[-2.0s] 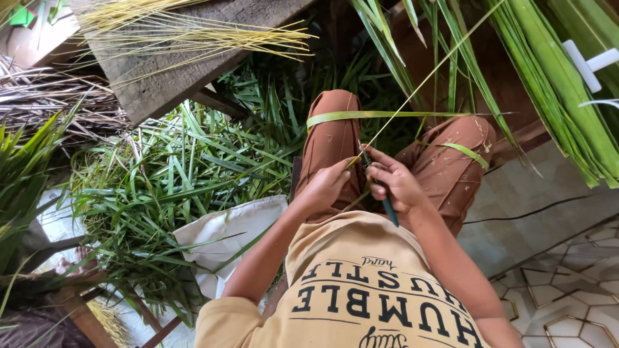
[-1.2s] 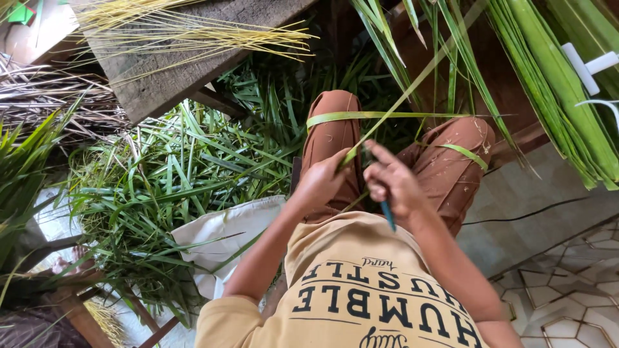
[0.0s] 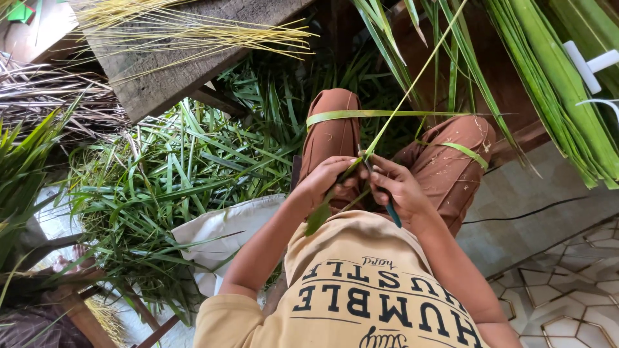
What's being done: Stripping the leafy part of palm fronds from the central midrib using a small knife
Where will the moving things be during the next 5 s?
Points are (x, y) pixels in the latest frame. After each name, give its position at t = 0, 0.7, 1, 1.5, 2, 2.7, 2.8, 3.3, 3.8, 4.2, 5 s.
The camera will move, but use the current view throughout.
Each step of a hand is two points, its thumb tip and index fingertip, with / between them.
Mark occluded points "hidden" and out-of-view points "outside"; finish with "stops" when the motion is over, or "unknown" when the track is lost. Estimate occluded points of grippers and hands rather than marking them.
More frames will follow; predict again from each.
small knife with blue handle: (383, 193) (424, 155) (384, 190) (429, 161) (405, 180) (382, 187) (382, 185) (389, 189) (406, 169) (402, 169) (441, 154)
thin palm midrib with leaf remnants: (399, 106) (399, 99) (404, 106) (405, 106) (427, 114) (426, 99) (427, 99) (422, 106) (409, 108) (402, 100) (337, 96)
left hand: (355, 161)/(364, 166) (343, 181)/(351, 182) (356, 174)/(360, 162) (335, 179)/(342, 187) (347, 175)/(357, 174) (367, 160)/(366, 157) (367, 160)/(369, 158) (371, 175)/(372, 163) (356, 173)/(354, 177) (345, 172)/(348, 159) (319, 162)/(326, 157)
right hand: (372, 174)/(368, 153) (422, 133)/(426, 104) (376, 170)/(372, 147) (430, 129)/(429, 102) (398, 156)/(392, 128) (376, 168)/(371, 150) (375, 169)/(370, 153) (379, 169)/(376, 147) (399, 142)/(397, 120) (395, 150)/(398, 117) (444, 118)/(447, 92)

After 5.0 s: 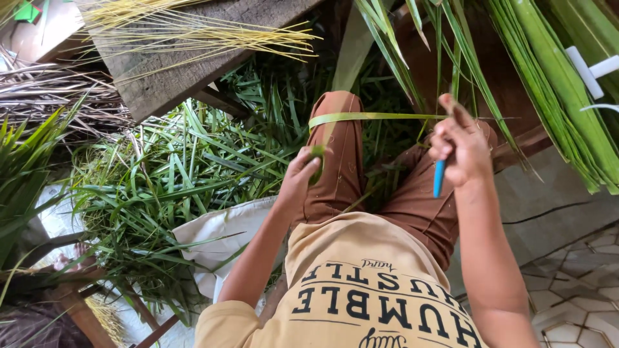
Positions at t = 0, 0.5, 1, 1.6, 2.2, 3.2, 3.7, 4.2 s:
small knife with blue handle: (442, 155) (389, 184) (410, 176) (392, 174) (401, 157) (393, 166) (380, 185) (402, 176)
thin palm midrib with leaf remnants: (339, 97) (304, 154) (337, 159) (363, 159) (349, 168) (342, 159) (350, 154) (358, 161)
left hand: (320, 163)/(327, 158) (356, 141)/(352, 133) (355, 155)/(357, 131) (367, 162)/(375, 156) (346, 179)/(357, 172) (334, 168)/(338, 162) (347, 163)/(353, 154) (355, 170)/(359, 159)
right hand: (444, 119)/(447, 93) (384, 164)/(388, 130) (408, 156)/(409, 127) (385, 168)/(396, 129) (391, 137)/(393, 106) (389, 142)/(386, 121) (373, 170)/(382, 141) (396, 146)/(399, 125)

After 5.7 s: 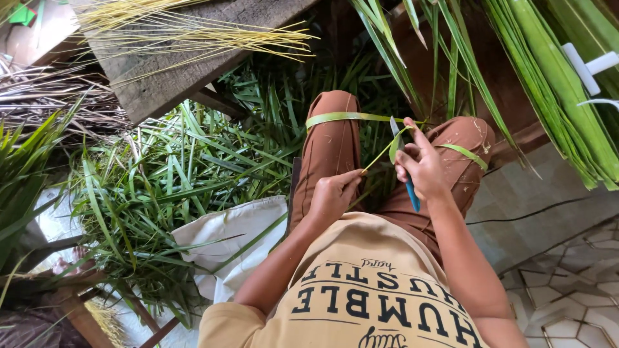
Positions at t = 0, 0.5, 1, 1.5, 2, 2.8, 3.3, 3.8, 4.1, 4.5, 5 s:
small knife with blue handle: (404, 167) (403, 162) (401, 174) (388, 174) (393, 183) (417, 162) (387, 197) (435, 163) (378, 191) (418, 162) (393, 183)
thin palm midrib with leaf remnants: (362, 172) (348, 166) (348, 163) (353, 167) (349, 167) (350, 171) (358, 166) (346, 161) (352, 163) stops
left hand: (357, 181)/(363, 171) (344, 180)/(348, 170) (346, 169)/(350, 162) (352, 173)/(355, 165) (350, 172)/(354, 168) (349, 178)/(352, 170) (359, 172)/(363, 163) (343, 168)/(348, 160) (351, 168)/(356, 158) (353, 169)/(358, 159) (358, 165)/(361, 163)
right hand: (397, 155)/(409, 118) (401, 140)/(389, 122) (398, 152)/(390, 140) (384, 154)/(382, 133) (383, 164)/(386, 137) (414, 143)/(415, 117) (378, 177)/(372, 157) (432, 134)/(433, 109) (373, 172)/(368, 146) (416, 140)/(410, 115) (383, 161)/(381, 136)

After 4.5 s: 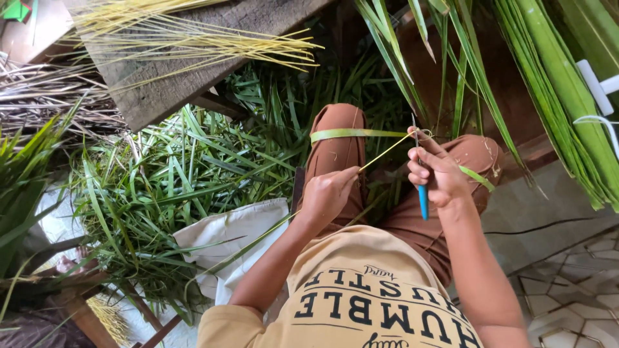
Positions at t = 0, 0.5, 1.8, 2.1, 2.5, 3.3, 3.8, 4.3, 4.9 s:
small knife with blue handle: (420, 172) (394, 193) hidden (500, 162) (593, 196) (607, 179) (606, 175) (495, 182) (416, 182)
broad green palm leaflet: hidden (565, 81) (565, 81) (565, 81) (565, 81) (554, 82) (557, 80) (477, 93) (444, 73)
left hand: (354, 179)/(359, 169) (359, 175)/(363, 173) (330, 102)/(326, 102) (357, 137)/(359, 133) (350, 151)/(350, 147) (349, 151)/(350, 148) (354, 154)/(354, 151) (401, 193)/(406, 187) (386, 206)/(390, 171)
right hand: (418, 150)/(413, 125) (385, 171)/(383, 145) (420, 172)/(429, 177) (485, 150)/(492, 155) (596, 168)/(605, 155) (594, 154)/(595, 152) (595, 160)/(598, 156) (458, 179)/(464, 173) (395, 174)/(406, 168)

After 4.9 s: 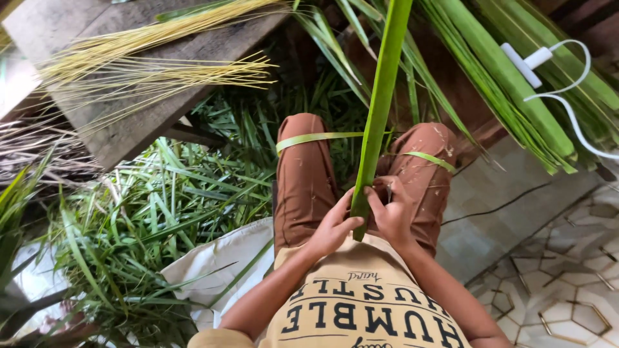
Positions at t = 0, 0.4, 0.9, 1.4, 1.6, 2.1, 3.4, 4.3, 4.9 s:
small knife with blue handle: (385, 193) (362, 184) (356, 210) (352, 199) (361, 207) (372, 188) (355, 199) (354, 206) (359, 204)
broad green palm leaflet: (382, 92) (341, 96) (379, 96) (352, 98) (362, 95) (361, 100) (362, 106) (357, 128) (345, 161)
left hand: (360, 223)/(358, 188) (326, 184)/(327, 179) (335, 186)/(334, 190) (329, 184)/(336, 188) (333, 188)/(339, 196) (325, 214)/(333, 208) (342, 188)/(332, 146) (339, 186)/(332, 161) (332, 205)/(327, 178)
right hand: (364, 189)/(373, 182) (361, 180)/(352, 173) (339, 192)/(335, 171) (344, 190)/(337, 171) (347, 184)/(343, 165) (364, 158)/(360, 136) (347, 167)/(351, 146) (343, 178)/(348, 156) (350, 174)/(356, 152)

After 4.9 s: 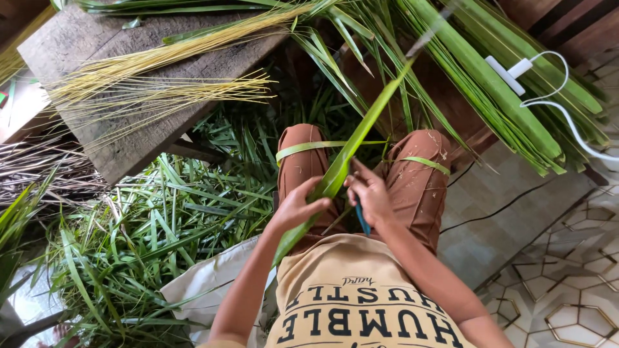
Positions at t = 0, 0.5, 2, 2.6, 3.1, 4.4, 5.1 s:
small knife with blue handle: (358, 205) (368, 196) (369, 191) (391, 168) (376, 183) (340, 222) (340, 221)
broad green palm leaflet: (343, 162) (329, 187) (313, 202) (273, 206) (290, 179) (322, 194) (320, 194)
left hand: (332, 206)/(326, 180) (316, 216)/(315, 203) (308, 211)/(314, 201) (270, 216)/(281, 208) (292, 186)/(301, 184) (318, 204)/(325, 194) (315, 197)/(317, 207)
right hand: (349, 176)/(354, 155) (361, 166)/(367, 145) (363, 168)/(368, 146) (391, 145)/(402, 122) (357, 178)/(348, 161) (328, 210)/(320, 189) (324, 208)/(316, 191)

